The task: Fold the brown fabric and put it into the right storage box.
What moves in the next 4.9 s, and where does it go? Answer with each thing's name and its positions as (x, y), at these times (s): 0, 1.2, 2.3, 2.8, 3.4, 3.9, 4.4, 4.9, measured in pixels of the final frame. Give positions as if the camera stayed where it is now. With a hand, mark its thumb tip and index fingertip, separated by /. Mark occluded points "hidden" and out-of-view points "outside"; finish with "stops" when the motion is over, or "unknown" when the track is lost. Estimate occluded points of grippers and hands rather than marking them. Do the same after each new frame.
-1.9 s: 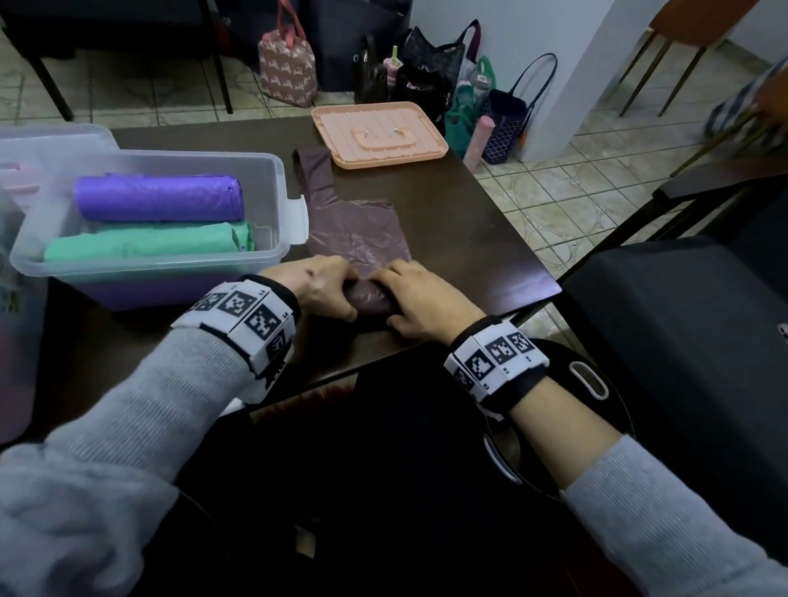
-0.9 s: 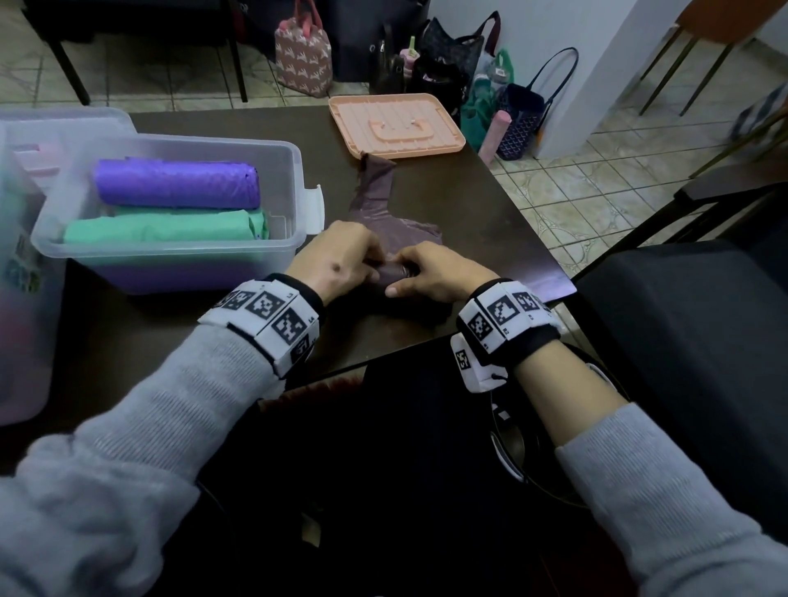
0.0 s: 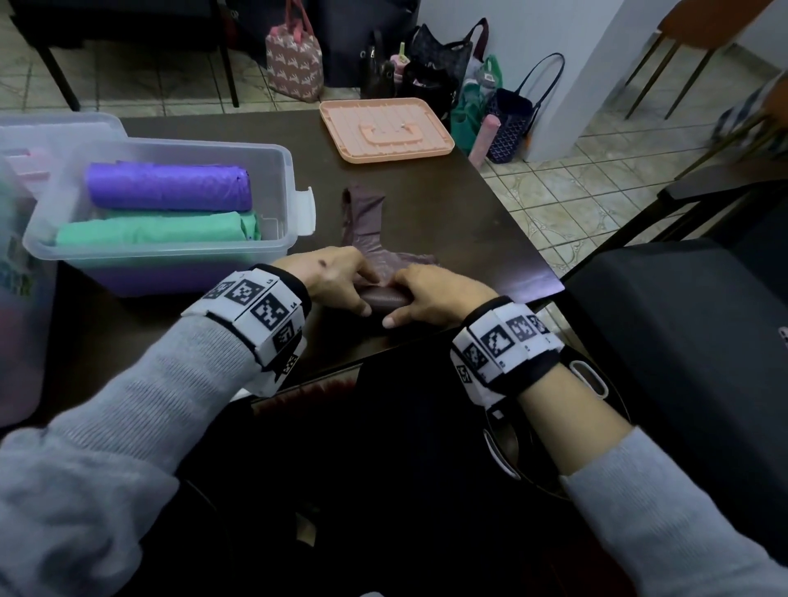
brown fabric: (383, 281) (377, 279) (391, 276) (375, 275) (375, 272) (378, 272) (365, 269) (356, 170)
left hand: (368, 313)/(382, 281) (361, 280)/(375, 254) (366, 299)/(384, 257) (365, 304)/(375, 257) (362, 278)/(366, 253) (365, 271)/(366, 248) (352, 273)/(338, 252) (121, 217)/(127, 246)
right hand: (382, 321)/(387, 291) (378, 316)/(380, 261) (390, 268)/(398, 261) (374, 299)/(384, 260) (377, 283)/(389, 278) (369, 292)/(380, 284) (358, 286)/(371, 277) (329, 152)/(351, 135)

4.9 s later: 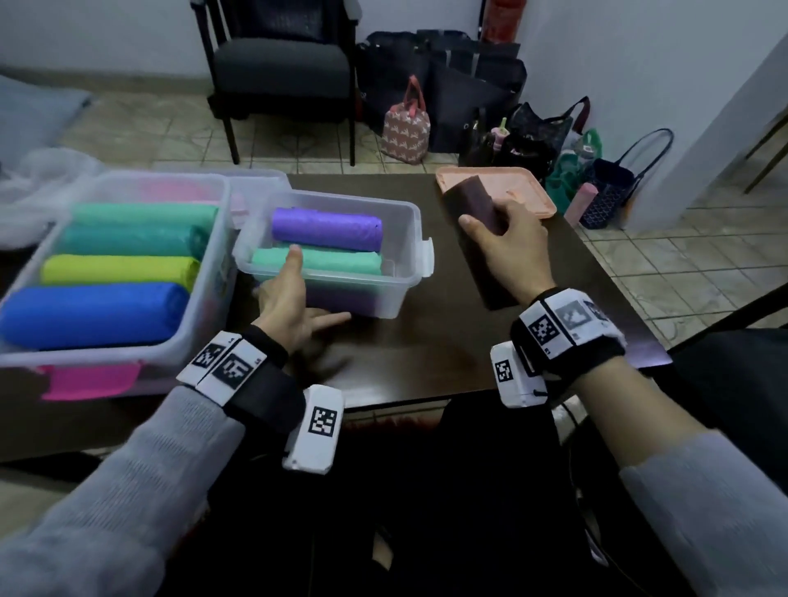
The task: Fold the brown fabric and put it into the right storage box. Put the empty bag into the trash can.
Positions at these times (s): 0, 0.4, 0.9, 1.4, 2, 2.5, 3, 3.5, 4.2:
brown fabric: (478, 228) (327, 199) (291, 241) (298, 250) (326, 246) stops
small clear storage box with white latches: (334, 256) (328, 261) (335, 257) (338, 257) (339, 260) (337, 262) (350, 258) stops
white plastic bag: (39, 195) (39, 195) (39, 195) (39, 195) (39, 195) (39, 195) (39, 195) (39, 195) (35, 179)
left hand: (300, 249)/(291, 270) (284, 281)/(256, 270) (284, 286)/(253, 271) (285, 293)/(256, 278) (284, 271)/(252, 264) (296, 267)/(285, 280) (23, 88)/(34, 88) (75, 187)/(75, 195) (126, 225)/(118, 220)
right hand: (464, 213)/(480, 200) (310, 207)/(322, 185) (283, 248)/(297, 230) (285, 233)/(285, 230) (401, 240)/(413, 203) (395, 241)/(416, 213) (232, 125)/(231, 128) (93, 110)/(95, 101) (80, 192)/(118, 193)

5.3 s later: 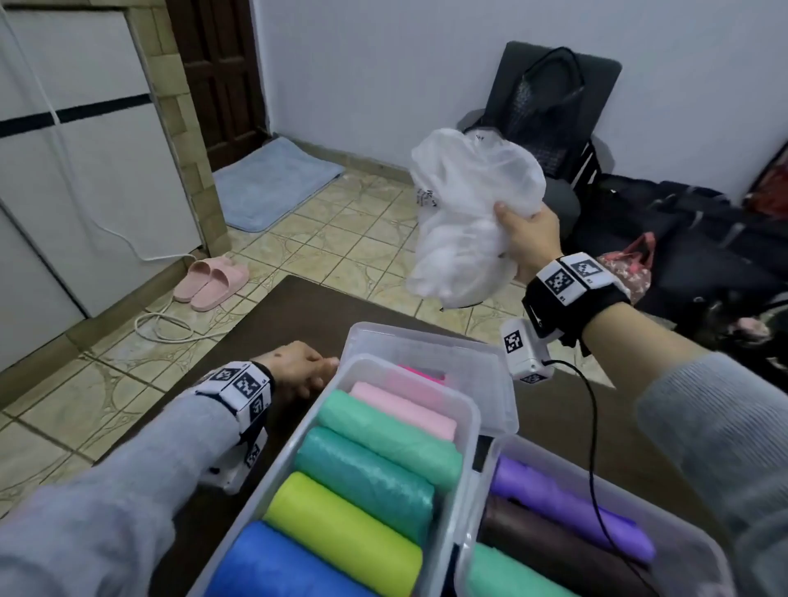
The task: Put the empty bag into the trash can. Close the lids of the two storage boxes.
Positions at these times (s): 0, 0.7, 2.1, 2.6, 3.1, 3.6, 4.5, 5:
large clear storage box with pink latches: (351, 492) (351, 492) (351, 492) (351, 492) (351, 492) (351, 492) (336, 532) (341, 525)
white plastic bag: (472, 215) outside outside outside hidden hidden hidden hidden
clear lid with pink handle: (437, 366) (437, 366) (437, 366) (437, 366) (437, 366) (437, 366) (434, 364) (435, 339)
left hand: (338, 358)/(329, 379) outside outside outside outside (422, 385)/(411, 365) (359, 361)/(357, 356) (357, 362)/(355, 359)
right hand: (492, 202)/(499, 200) outside outside outside outside (567, 442)/(560, 444) (505, 386)/(522, 378) (515, 328)/(518, 341)

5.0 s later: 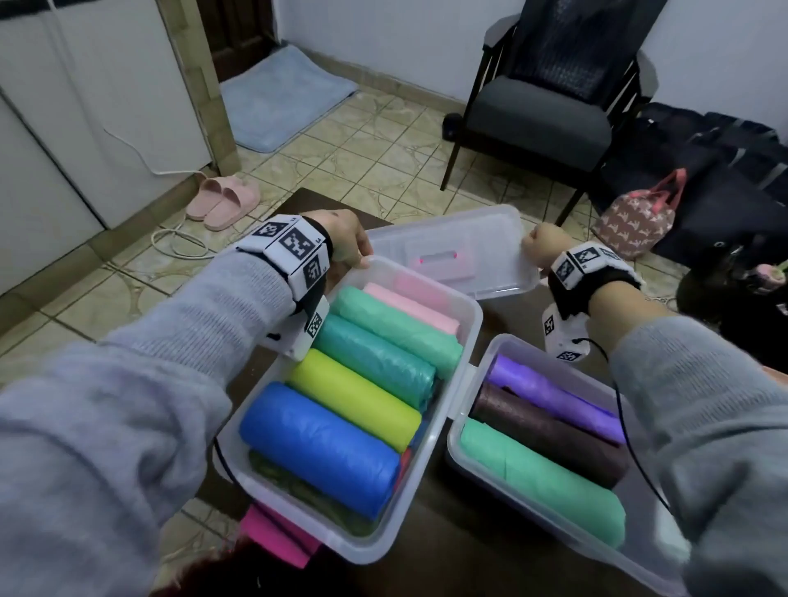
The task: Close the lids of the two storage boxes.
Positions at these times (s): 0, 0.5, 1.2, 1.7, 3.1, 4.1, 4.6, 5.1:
large clear storage box with pink latches: (351, 400) (357, 400) (357, 400) (357, 400) (357, 400) (354, 410) (353, 398) (328, 387)
clear lid with pink handle: (446, 255) (466, 211) (366, 367) (368, 362) (368, 369) (354, 344) (365, 340) (327, 320)
left hand: (369, 262)/(367, 260) (367, 146)/(362, 168) (260, 296)/(267, 298) (273, 414)/(285, 362) outside (243, 416)/(195, 424) (281, 425)/(247, 432) (208, 337)/(191, 326)
right hand: (526, 247)/(527, 259) (507, 154)/(508, 146) (297, 541)/(285, 524) (330, 562)/(301, 534) (351, 524)/(307, 488) (487, 337)/(482, 310) (464, 310)/(460, 282) (449, 373)/(466, 372)

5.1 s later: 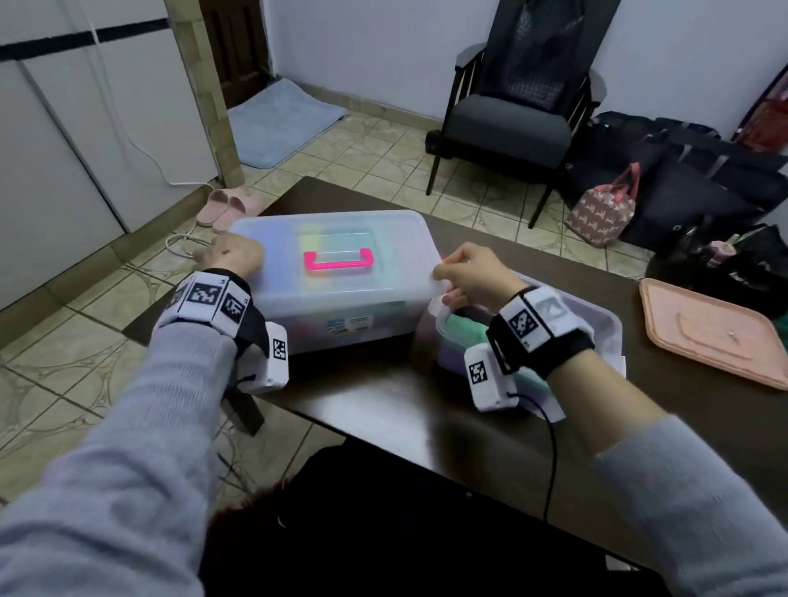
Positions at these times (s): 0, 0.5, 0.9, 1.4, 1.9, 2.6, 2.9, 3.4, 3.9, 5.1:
small clear storage box with white latches: (529, 345) (553, 339) (633, 363) (652, 369) stops
large clear storage box with pink latches: (339, 302) (352, 300) (408, 309) (425, 316) (413, 317) (406, 312) (416, 317) (416, 316) (419, 316) (369, 302)
clear lid with pink handle: (335, 256) (348, 255) (405, 276) (419, 273) (412, 279) (400, 276) (414, 278) (427, 282) (427, 283) (388, 272)
left hand: (248, 253)/(232, 254) (264, 234)/(242, 241) (329, 228)/(309, 232) (338, 240)/(322, 238) (378, 233)/(372, 196) (472, 265)/(465, 237) (432, 233)/(425, 201) (341, 244)/(310, 270) (340, 236)/(331, 248) (609, 307)/(621, 277)
right hand: (431, 271)/(443, 268) (491, 308)/(494, 288) (571, 316)/(575, 303) (534, 273)/(525, 299) (513, 288)/(527, 314) (515, 295)/(521, 288) (497, 272)/(526, 246) (365, 268)/(392, 242) (363, 265)/(394, 237) (665, 281)/(665, 269)

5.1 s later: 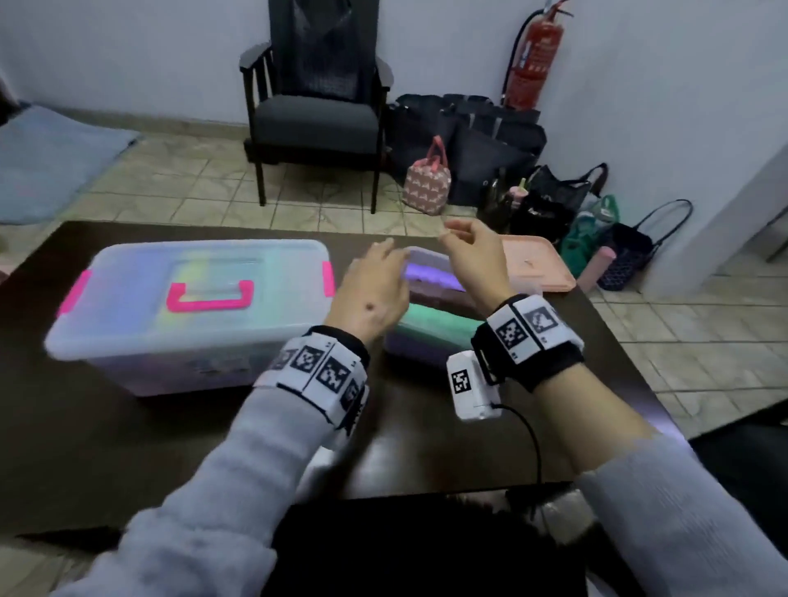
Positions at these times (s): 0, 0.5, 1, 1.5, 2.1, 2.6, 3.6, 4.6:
small clear storage box with white latches: (443, 314) (459, 303) (462, 293) (462, 292) (452, 325) (440, 363) (449, 371) (444, 348)
peach plastic lid: (532, 262) (532, 262) (510, 259) (525, 257) (559, 243) (463, 305) (451, 313) (442, 315)
left hand: (403, 273)/(408, 242) (510, 306)/(487, 275) (512, 293)/(480, 264) (513, 293)/(481, 266) (507, 321)/(466, 291) (367, 304)/(377, 330) (382, 317)/(378, 284) (493, 307)/(483, 280)
right hand: (442, 235)/(442, 224) (564, 279)/(564, 276) (544, 278)/(577, 287) (551, 275)/(582, 279) (563, 229)/(572, 209) (410, 344)/(400, 330) (517, 310)/(531, 324) (503, 307)/(512, 316)

